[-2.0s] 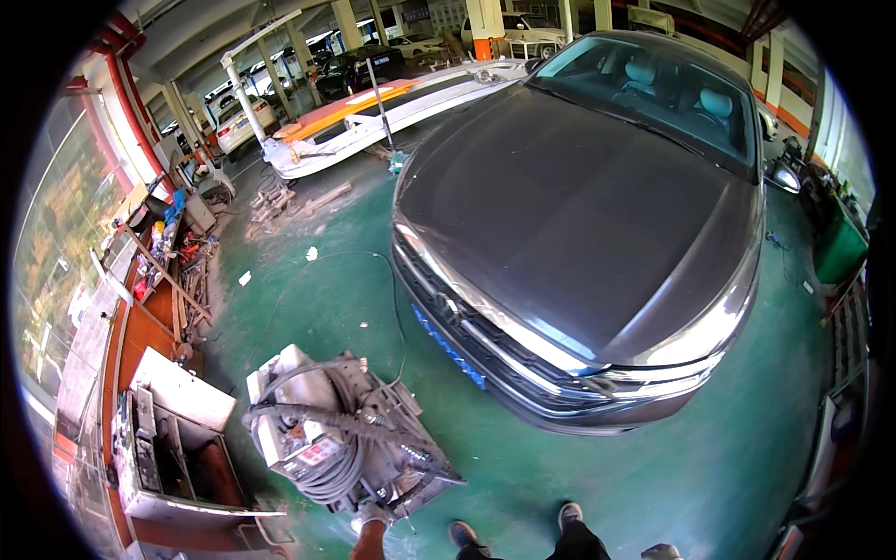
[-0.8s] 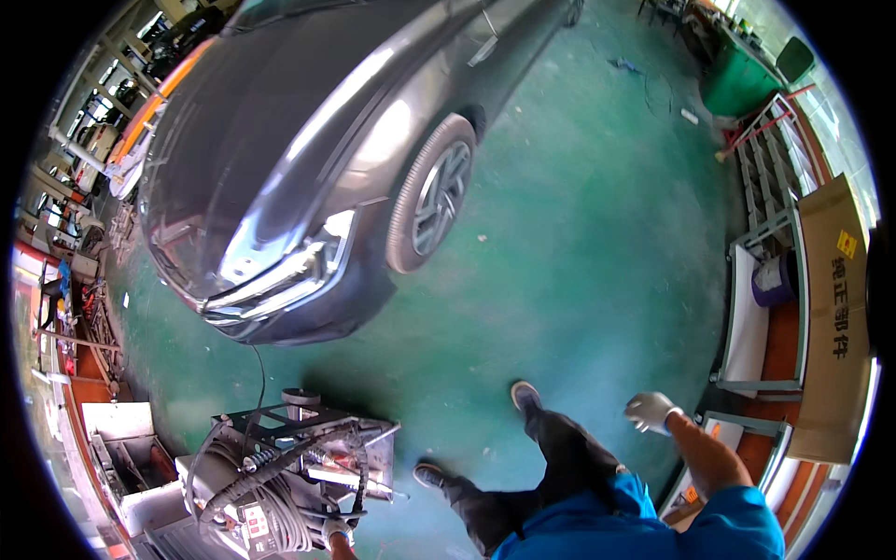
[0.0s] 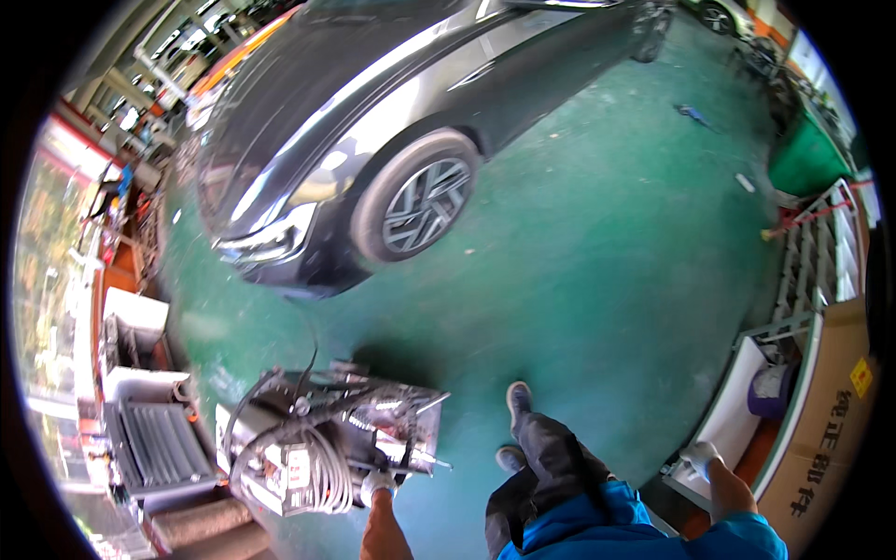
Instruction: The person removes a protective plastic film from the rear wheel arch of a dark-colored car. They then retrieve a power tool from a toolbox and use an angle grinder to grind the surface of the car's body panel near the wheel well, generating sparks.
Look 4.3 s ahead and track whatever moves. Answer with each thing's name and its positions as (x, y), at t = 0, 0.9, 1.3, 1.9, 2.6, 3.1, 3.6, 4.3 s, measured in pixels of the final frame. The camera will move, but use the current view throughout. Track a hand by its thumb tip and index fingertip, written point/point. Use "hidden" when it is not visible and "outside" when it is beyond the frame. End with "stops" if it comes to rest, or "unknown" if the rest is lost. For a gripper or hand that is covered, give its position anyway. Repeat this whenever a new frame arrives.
wheeled welding machine cart with coiled cables: (326, 441) (421, 406) (471, 346) (529, 246) (516, 231) stops
left hand: (387, 471)/(380, 475) (474, 399)/(469, 405) (510, 316)/(495, 323) (574, 211)/(563, 218) (646, 175)/(637, 182) (655, 123)/(647, 126) (635, 117)/(632, 122) (644, 86)/(640, 92)
right hand: (681, 458)/(681, 462) (737, 321)/(737, 324) (762, 289)/(761, 292) (753, 281)/(750, 289) (748, 218)/(747, 221) (758, 194)/(757, 198) (739, 162)/(739, 167) (709, 127)/(710, 131)

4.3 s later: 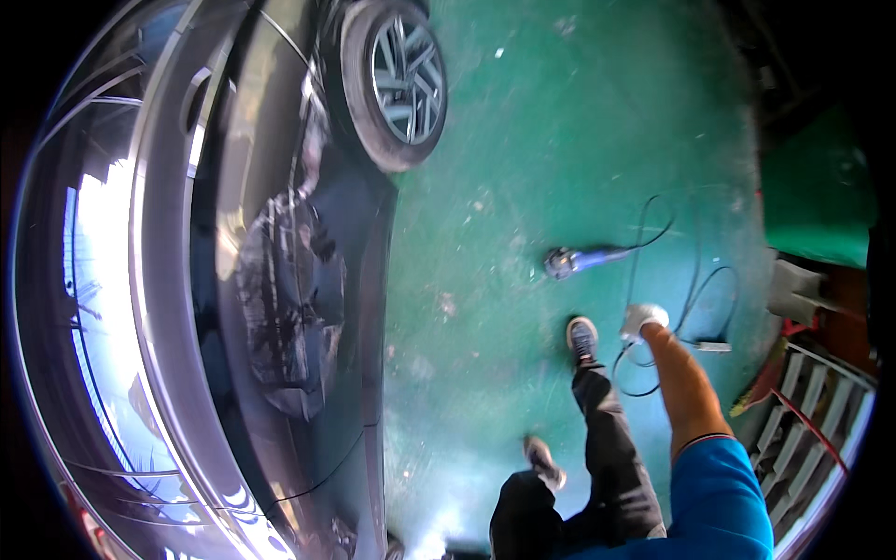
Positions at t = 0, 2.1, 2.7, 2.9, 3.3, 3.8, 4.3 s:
blue corded angle grinder: (584, 259) outside (432, 531) (430, 520) (425, 507) (429, 508) (409, 512)
left hand: (448, 497)/(449, 489) outside (383, 540)/(379, 530) (373, 532)/(371, 523) (403, 530)/(393, 523) (439, 533)/(438, 524) (420, 524)/(411, 516)
right hand: (626, 333)/(631, 321) outside (430, 535)/(427, 524) (430, 526)/(424, 516) (424, 518)/(417, 511) (426, 509)/(424, 507) (409, 523)/(408, 513)

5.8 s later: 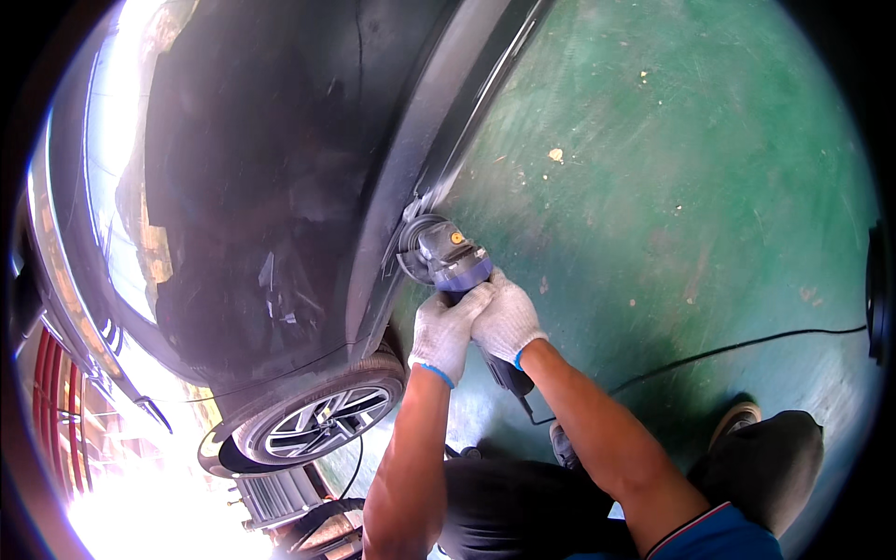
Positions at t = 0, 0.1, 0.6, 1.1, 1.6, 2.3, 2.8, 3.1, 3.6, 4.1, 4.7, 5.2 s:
blue corded angle grinder: (465, 277) (466, 264) (468, 267) (462, 273) (464, 274) (461, 273) (458, 280) (454, 282) (451, 289) (472, 266) (451, 298) (442, 302)
left hand: (486, 281)/(481, 279) (487, 279)/(483, 277) (488, 275)/(487, 266) (485, 280)/(481, 273) (484, 287)/(478, 282) (484, 285)/(478, 283) (479, 291)/(471, 290) (474, 296)/(466, 296) (473, 295)/(470, 297) (485, 289)/(479, 285) (465, 311)/(464, 311) (458, 315)/(458, 314)
right hand: (467, 303)/(483, 274) (468, 294)/(486, 266) (476, 293)/(497, 268) (477, 301)/(492, 270) (474, 302)/(488, 273) (474, 300)/(487, 272) (467, 309)/(482, 282) (467, 316)/(476, 286) (463, 314)/(478, 288) (465, 300)/(481, 273) (453, 330)/(467, 298) (448, 333)/(461, 301)

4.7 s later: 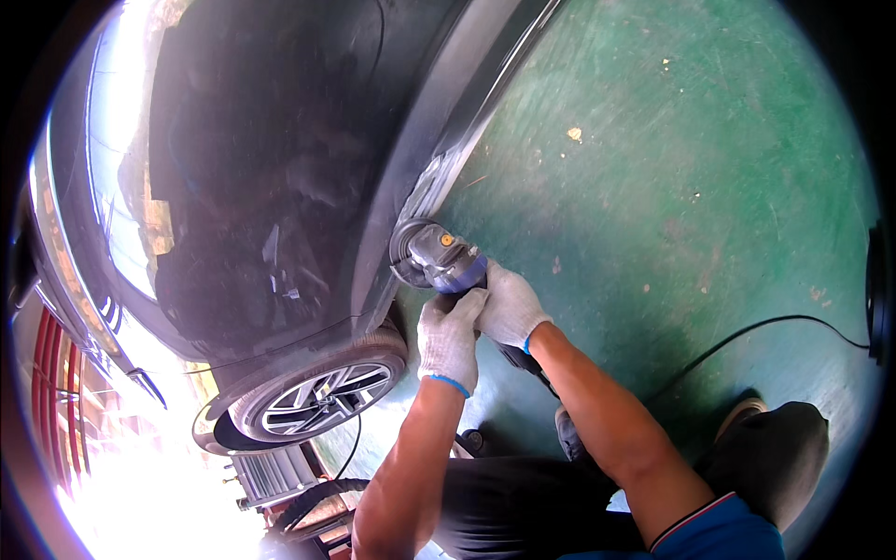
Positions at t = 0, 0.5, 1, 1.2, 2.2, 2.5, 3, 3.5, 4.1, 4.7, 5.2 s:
blue corded angle grinder: (462, 276) (452, 280) (455, 281) (464, 269) (472, 264) (471, 265) (469, 276) (458, 279) (461, 275) (477, 250) (491, 234)
left hand: (478, 289)/(475, 290) (471, 293)/(469, 293) (474, 297)/(466, 290) (479, 291)/(470, 284) (484, 290)/(479, 281) (482, 293)/(474, 282) (475, 296)/(466, 286) (463, 294)/(461, 295) (471, 292)/(461, 282) (495, 274)/(489, 261) (505, 264)/(504, 254)
right hand: (463, 309)/(477, 277) (457, 312)/(471, 280) (461, 311)/(469, 280) (464, 302)/(472, 274) (463, 296)/(471, 269) (460, 302)/(467, 270) (460, 307)/(469, 281) (452, 311)/(465, 276) (460, 305)/(483, 279) (479, 276)/(491, 252) (486, 262)/(493, 238)

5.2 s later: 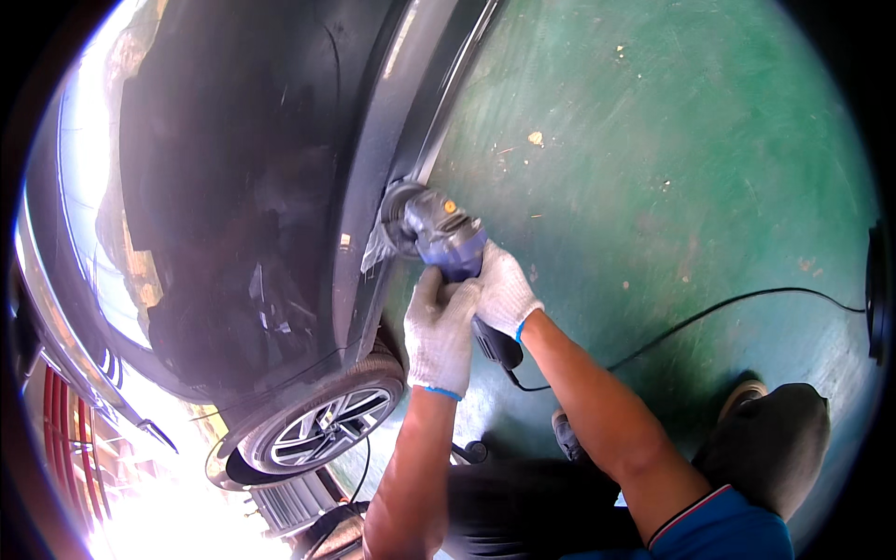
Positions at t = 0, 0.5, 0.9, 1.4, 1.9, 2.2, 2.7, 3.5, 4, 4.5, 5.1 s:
blue corded angle grinder: (456, 255) (455, 257) (458, 259) (455, 260) (449, 279) (454, 274) (446, 282) (443, 286) (437, 302) (437, 290) (439, 279)
left hand: (472, 285)/(471, 274) (471, 287)/(464, 273) (474, 292)/(457, 272) (470, 293)/(449, 277) (465, 302)/(445, 292) (469, 304)/(447, 293) (461, 305)/(441, 301) (459, 314)/(438, 303) (448, 319)/(433, 319) (443, 313)/(432, 311) (449, 305)/(436, 299)
right hand: (456, 282)/(462, 256) (450, 292)/(456, 267) (450, 294)/(453, 270) (446, 292)/(449, 266) (452, 305)/(455, 284) (453, 306)/(456, 279) (451, 307)/(450, 284) (444, 314)/(446, 288) (438, 331)/(447, 303) (436, 320)/(455, 288) (440, 307)/(459, 278)

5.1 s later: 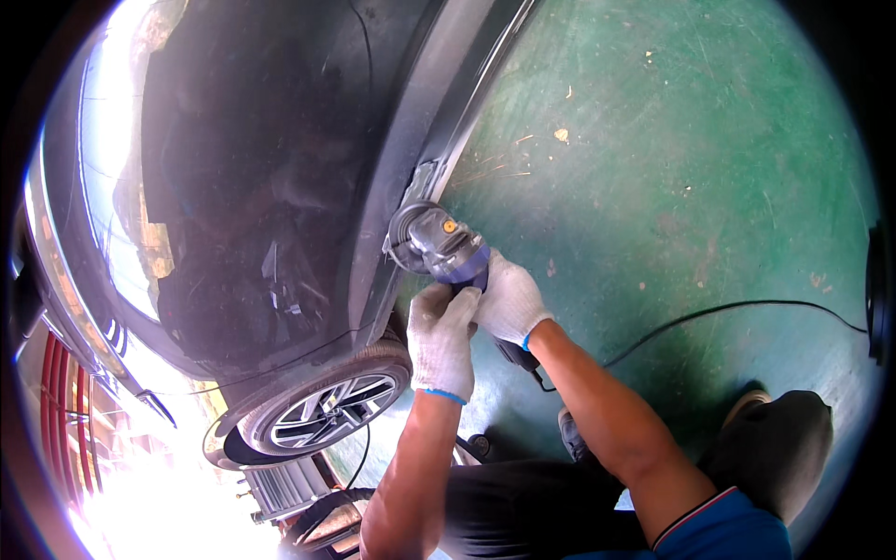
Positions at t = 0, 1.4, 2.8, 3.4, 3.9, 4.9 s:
blue corded angle grinder: (461, 265) (477, 238) (484, 245) (479, 239) (471, 252) (467, 261)
left hand: (470, 291)/(457, 285) (484, 269)/(465, 254) (490, 272)/(475, 261) (491, 268)/(477, 258) (485, 280)/(467, 269) (481, 289)/(462, 279)
right hand: (459, 294)/(479, 266) (470, 270)/(490, 242) (484, 273)/(507, 247) (482, 267)/(506, 238) (474, 280)/(497, 250) (468, 289)/(485, 259)

